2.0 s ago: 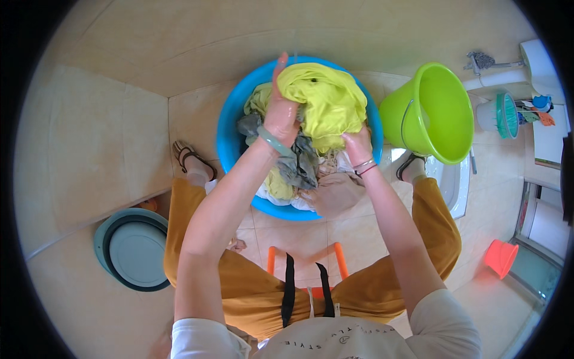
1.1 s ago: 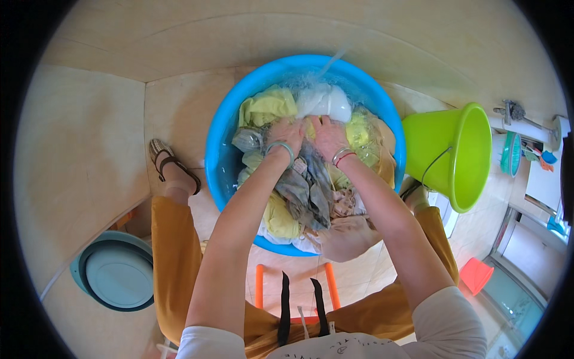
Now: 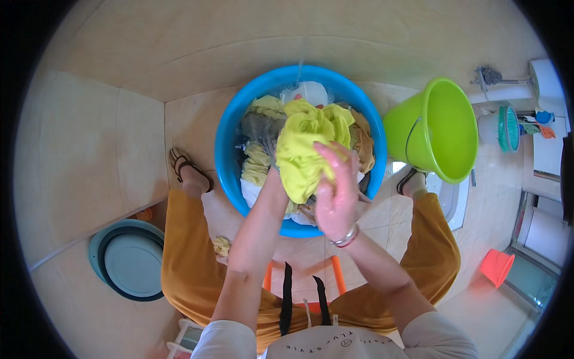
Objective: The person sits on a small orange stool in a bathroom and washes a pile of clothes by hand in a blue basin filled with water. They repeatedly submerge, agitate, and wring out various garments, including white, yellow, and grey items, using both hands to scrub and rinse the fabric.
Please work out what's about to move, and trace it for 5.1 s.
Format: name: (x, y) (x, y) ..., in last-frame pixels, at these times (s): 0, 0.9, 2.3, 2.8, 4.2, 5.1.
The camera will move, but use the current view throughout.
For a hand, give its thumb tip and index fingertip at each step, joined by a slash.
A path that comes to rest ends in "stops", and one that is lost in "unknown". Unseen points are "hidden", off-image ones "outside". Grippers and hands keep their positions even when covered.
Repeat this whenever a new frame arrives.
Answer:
bright yellow shirt: (309, 145) (315, 147) (303, 140) (298, 134) (308, 142) (302, 137)
left hand: (292, 107)/(315, 103) (287, 125)/(288, 130) (293, 135)/(302, 126) (290, 131)/(298, 123) (291, 132)/(287, 132) (301, 134)/(307, 122)
right hand: (315, 176)/(310, 152) (334, 113)/(335, 112) (272, 191)/(270, 174) (288, 150)/(296, 145) (312, 130)/(316, 126) (287, 157)/(296, 153)

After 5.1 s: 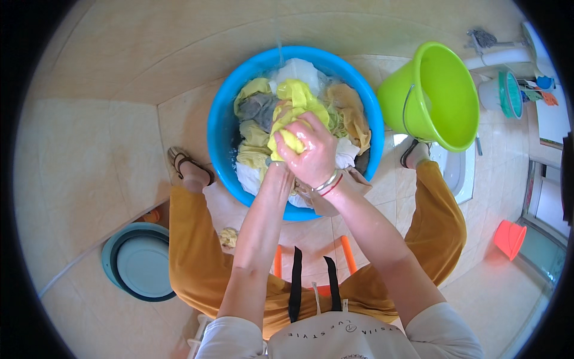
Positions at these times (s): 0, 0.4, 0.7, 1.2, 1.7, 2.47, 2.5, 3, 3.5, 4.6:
bright yellow shirt: (294, 115) (307, 131) (308, 112) (304, 135) (299, 116) (297, 121) (295, 119) (308, 136) (313, 124) (318, 126)
left hand: (294, 112)/(299, 100) (289, 122)/(289, 116) (296, 112)/(280, 101) (290, 125)/(287, 125) (279, 101)/(295, 103) (284, 113)/(294, 106) (283, 113)/(293, 106) (283, 123)/(284, 111) (304, 145)/(311, 137) (277, 98)/(263, 90)
right hand: (280, 136)/(288, 131) (313, 100)/(317, 100) (318, 94)/(329, 86) (306, 118)/(311, 112) (288, 136)/(288, 126) (284, 134)/(295, 127) (284, 131)/(295, 124) (330, 103)/(333, 105) (313, 121)/(316, 91) (380, 92)/(380, 88)

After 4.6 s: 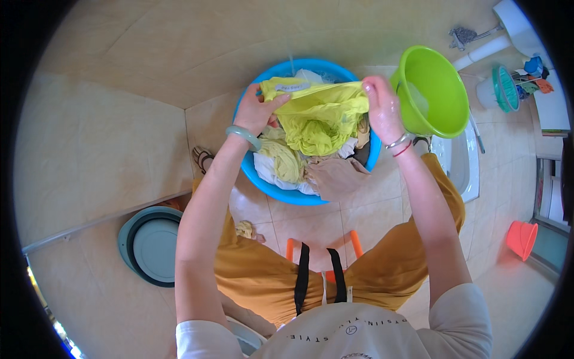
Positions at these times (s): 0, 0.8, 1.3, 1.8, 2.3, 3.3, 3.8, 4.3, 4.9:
bright yellow shirt: (317, 114) (331, 91) (314, 53) (301, 102) (306, 115) (295, 103) (324, 52) (314, 65) (305, 108)
left hand: (286, 93)/(276, 89) (287, 92)/(292, 73) (269, 43)/(259, 35) (291, 114)/(302, 97) (302, 126)/(306, 112) (296, 118)/(298, 114) (268, 20)/(276, 14) (289, 30)/(283, 22) (307, 122)/(308, 105)
right hand: (363, 84)/(364, 82) (369, 37)/(345, 19) (366, 29)/(350, 2) (324, 118)/(309, 99) (321, 127)/(313, 114) (333, 119)/(326, 113) (375, 29)/(365, 18) (355, 45)/(344, 28) (319, 125)/(312, 109)

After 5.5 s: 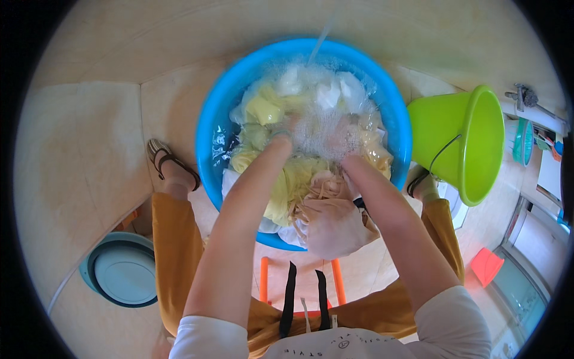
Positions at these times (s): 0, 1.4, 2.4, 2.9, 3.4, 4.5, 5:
bright yellow shirt: hidden (410, 138) (377, 136) (413, 113) (398, 89) (355, 128) (345, 177)
left hand: (307, 130)/(301, 123) (454, 32)/(411, 31) (406, 73)/(394, 20) unknown
right hand: (325, 138)/(327, 125) (477, 96)/(458, 66) (446, 72)/(428, 49) unknown

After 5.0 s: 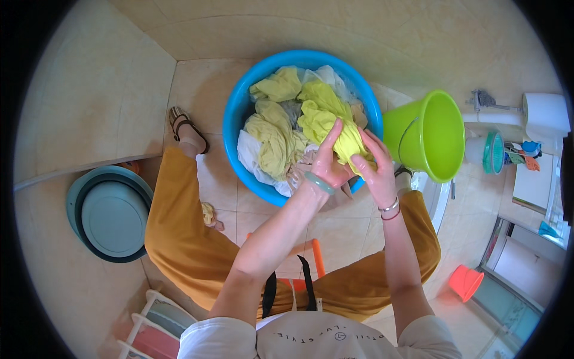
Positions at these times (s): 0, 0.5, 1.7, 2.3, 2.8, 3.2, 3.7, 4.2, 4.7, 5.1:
bright yellow shirt: (332, 126) (330, 130) (350, 126) (332, 133) (329, 155) (333, 178) (331, 166) (336, 174) (330, 170) (334, 170)
left hand: (337, 121)/(358, 124) (333, 139)/(355, 139) (368, 154)/(365, 163) (346, 155)/(343, 154) (327, 130)/(346, 140) (329, 169)/(349, 178) (323, 131)/(345, 139) (341, 140)/(359, 153) (350, 138)/(354, 145) (358, 142)/(361, 153)
right hand: (352, 157)/(362, 132) (359, 166)/(354, 149) (345, 113)/(333, 114) (322, 133)/(324, 135) (370, 139)/(341, 142) (352, 109)/(340, 102) (341, 149)/(339, 137) (390, 134)/(362, 113) (348, 128)/(331, 117) (340, 116)/(334, 108)

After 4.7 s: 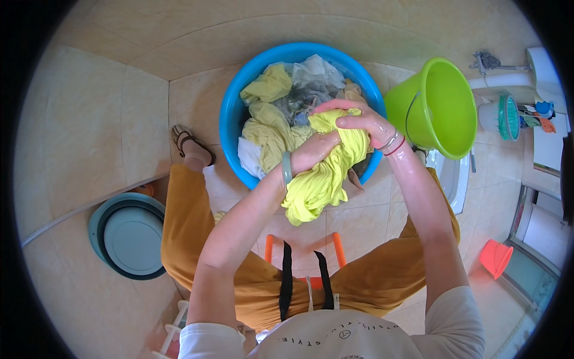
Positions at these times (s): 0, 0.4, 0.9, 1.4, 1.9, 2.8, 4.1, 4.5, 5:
bright yellow shirt: (328, 165) (331, 166) (323, 172) (318, 171) (322, 159) (314, 141) (466, 119) (442, 124) (454, 128)
left hand: (345, 129)/(353, 134) (350, 133)/(358, 143) (352, 147)/(347, 139) (345, 138)/(338, 138) (333, 135)/(331, 125) (244, 97)/(287, 79) (466, 83)/(446, 77) (442, 95)/(431, 90) (406, 48)/(396, 47)
right hand: (338, 119)/(321, 110) (328, 107)/(322, 100) (311, 117)/(312, 112) (312, 110)/(315, 111) (319, 102)/(319, 96) (339, 154)/(332, 106) (482, 114)/(473, 108) (452, 124)/(447, 119) (426, 72)/(409, 66)

